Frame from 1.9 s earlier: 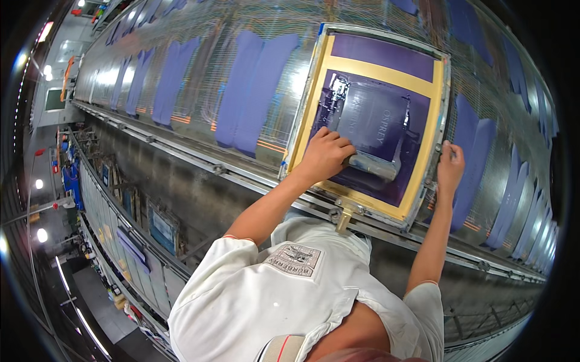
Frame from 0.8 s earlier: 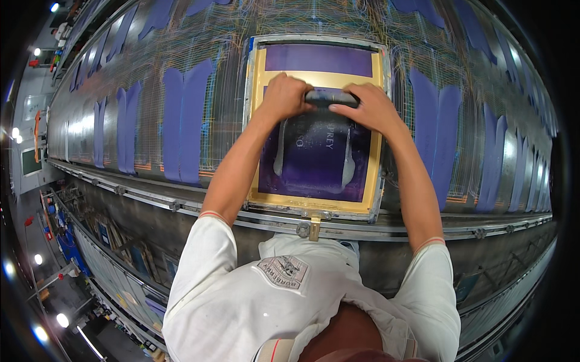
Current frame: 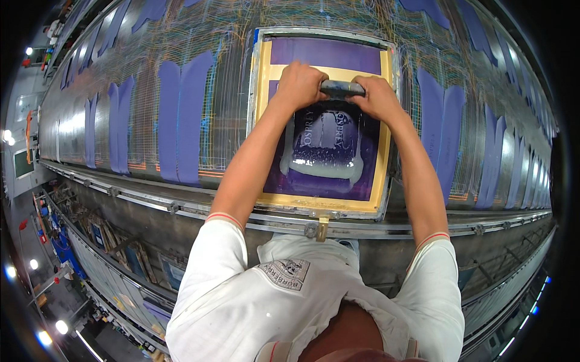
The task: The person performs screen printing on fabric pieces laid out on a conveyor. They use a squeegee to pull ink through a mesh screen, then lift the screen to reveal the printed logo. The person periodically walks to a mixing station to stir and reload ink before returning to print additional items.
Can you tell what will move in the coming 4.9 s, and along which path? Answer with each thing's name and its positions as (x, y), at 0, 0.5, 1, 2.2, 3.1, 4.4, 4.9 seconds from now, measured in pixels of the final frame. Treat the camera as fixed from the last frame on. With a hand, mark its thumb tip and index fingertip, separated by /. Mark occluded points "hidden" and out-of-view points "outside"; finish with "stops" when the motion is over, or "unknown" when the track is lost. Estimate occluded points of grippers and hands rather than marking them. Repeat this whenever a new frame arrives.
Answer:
purple mesh printing screen with metal frame: (324, 124) (323, 127) (231, 118) (179, 119) (186, 123) (119, 128) (119, 128)
blue-grey squeegee: (339, 89) (334, 173) (235, 159) (180, 159) (188, 159) (118, 116) (122, 148)
left hand: (326, 98)/(321, 86) (313, 178)/(317, 165) (220, 163)/(216, 153) (174, 165)/(170, 158) (176, 164)/(175, 154) (119, 122)/(117, 116) (119, 151)/(116, 145)
right hand: (351, 97)/(358, 90) (406, 128)/(407, 135) (311, 108)/(318, 115) (190, 164)/(189, 156) (250, 112)/(265, 110) (118, 112)/(125, 104) (127, 149)/(125, 143)

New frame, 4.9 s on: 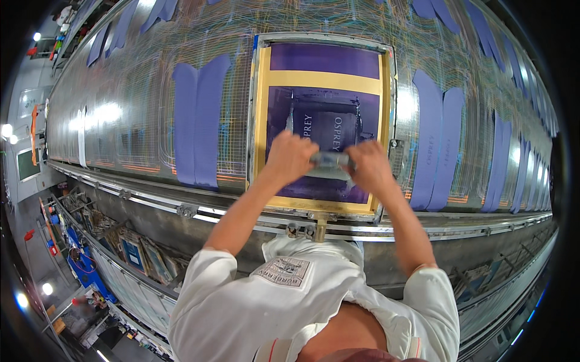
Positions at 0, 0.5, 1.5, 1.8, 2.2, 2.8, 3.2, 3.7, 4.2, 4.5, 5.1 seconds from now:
purple mesh printing screen with metal frame: (323, 127) (323, 127) (199, 121) (203, 123) (197, 124) (197, 124) (197, 124) (202, 122) (205, 116) (211, 115) (139, 100)
blue-grey squeegee: (329, 162) (330, 157) (199, 162) (200, 177) (201, 91) (202, 92) (201, 166) (200, 172) (192, 111) (208, 167) (127, 164)
left hand: (313, 165)/(311, 155) (316, 160)/(313, 151) (191, 170)/(187, 161) (191, 185)/(188, 174) (194, 102)/(189, 93) (194, 101)/(189, 93) (194, 169)/(189, 161) (193, 180)/(188, 170) (182, 121)/(180, 112) (199, 179)/(194, 170) (120, 172)/(135, 162)
right hand: (347, 165)/(350, 157) (347, 161)/(352, 152) (267, 119)/(274, 125) (270, 117)/(277, 119) (208, 98)/(219, 91) (215, 96)/(218, 89) (208, 171)/(214, 158) (272, 113)/(283, 116) (266, 111)/(275, 115) (289, 109)/(296, 110) (183, 41)/(206, 33)

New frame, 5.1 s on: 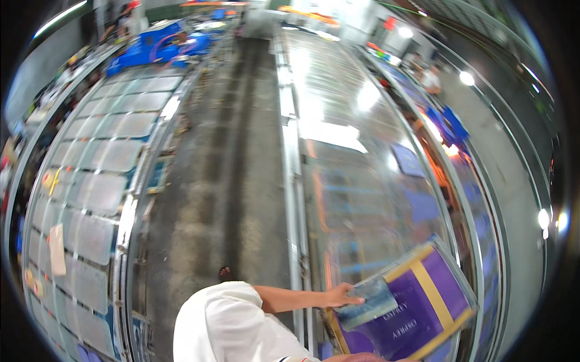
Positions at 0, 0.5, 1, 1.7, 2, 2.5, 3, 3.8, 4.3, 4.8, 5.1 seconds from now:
purple mesh printing screen with metal frame: (403, 308) (317, 165) (265, 85) (270, 54) (267, 45) (264, 38) (262, 32) (261, 28) (262, 24) (260, 19) (255, 19)
blue-grey squeegee: (365, 302) (275, 152) (237, 89) (250, 50) (249, 43) (250, 33) (250, 28) (250, 32) (252, 30) (251, 22) (247, 19)
left hand: (362, 297)/(355, 296) (267, 152)/(270, 154) (232, 88)/(233, 93) (246, 49)/(246, 53) (247, 42)/(248, 46) (247, 33)/(248, 36) (248, 28)/(248, 30) (249, 29)/(248, 34) (250, 28)/(250, 32) (250, 21)/(250, 23) (245, 18)/(245, 21)
right hand: (433, 355)/(431, 359) (381, 190)/(380, 197) (303, 77)/(305, 80) (298, 52)/(299, 53) (291, 39)/(294, 41) (286, 35)/(291, 38) (281, 28)/(285, 31) (269, 20)/(269, 21) (267, 15)/(268, 16) stops

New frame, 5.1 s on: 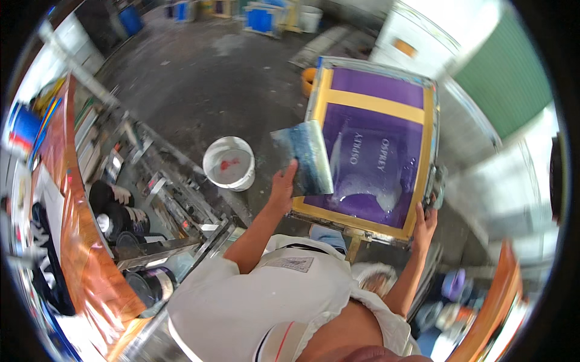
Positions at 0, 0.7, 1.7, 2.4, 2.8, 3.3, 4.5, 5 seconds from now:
purple mesh printing screen with metal frame: (370, 149) (242, 49) (129, 63) (87, 106) (75, 128) (72, 141) stops
blue-grey squeegee: (304, 158) (220, 73) (126, 80) (86, 115) (75, 131) (73, 144) stops
left hand: (292, 158)/(297, 160) (215, 75)/(221, 83) (124, 83)/(128, 85) (86, 118)/(90, 122) (76, 134)/(80, 137) (74, 145)/(79, 148) (84, 152)/(88, 153) (87, 137)/(90, 138)
right hand: (419, 205)/(430, 194) (296, 48)/(300, 48) (146, 44)/(146, 44) (93, 91)/(94, 91) (80, 113)/(80, 114) (75, 126)/(76, 126) (64, 118)/(63, 117) (58, 131)/(58, 123)

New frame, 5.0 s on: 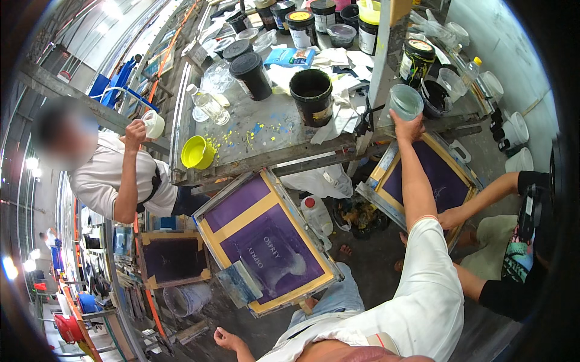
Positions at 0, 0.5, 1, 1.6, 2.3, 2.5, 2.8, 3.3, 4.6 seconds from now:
plastic cup of grey-green ink: (406, 102) (374, 208) (237, 333) (229, 351) (231, 296) (227, 290) (236, 299) (224, 312) outside
white stirring spatula: hidden (374, 195) (243, 315) (218, 357) (263, 278) (259, 277) (266, 289) (253, 288) (279, 353)
clear plastic bottle with white cap: (210, 106) (210, 106) (210, 106) (210, 106) (210, 106) (210, 106) (218, 93) (228, 241) outside
left hand: (218, 326)/(217, 328) (250, 290)/(253, 287) (224, 309)/(247, 300) (218, 321)/(239, 316) (228, 280)/(243, 264) (222, 276)/(239, 260) (231, 298)/(244, 277) (214, 297)/(229, 282) (241, 350)/(257, 344)
right hand: (390, 112)/(419, 109) (366, 215)/(394, 188) (259, 348)/(252, 317) (226, 358)/(217, 358) (258, 263)/(252, 239) (234, 130)/(233, 105) (215, 107)/(224, 90) (251, 243)/(230, 224) (272, 360)/(254, 357)

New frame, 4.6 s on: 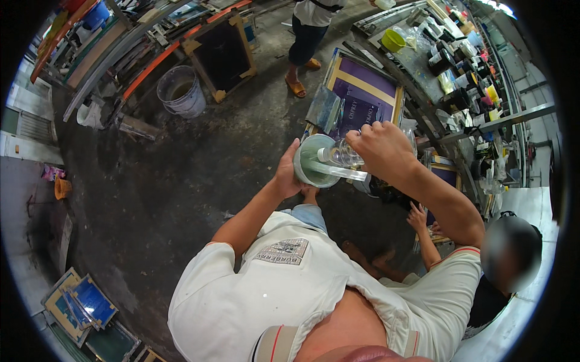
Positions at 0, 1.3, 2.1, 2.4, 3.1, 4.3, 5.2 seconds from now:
plastic cup of grey-green ink: (318, 161) (360, 116) (339, 115) (313, 116) (280, 193) (261, 201) (270, 194)
white stirring spatula: (339, 171) (373, 131) (355, 118) (336, 111) (277, 189) (267, 198) (269, 207)
clear plastic bottle with white cap: (346, 154) (422, 96) (424, 56) stops
left hand: (296, 139)/(324, 147) (347, 90)/(369, 103) (319, 102)/(339, 100) (283, 110)/(308, 100) (247, 183)/(278, 171) (239, 197)/(256, 183) (238, 190)/(263, 177)
right hand: (369, 159)/(361, 140) (408, 106)/(416, 93) (418, 74)/(417, 71) (358, 112)/(353, 100) (297, 194)/(281, 192) (290, 205)/(279, 200) (293, 206)/(284, 200)

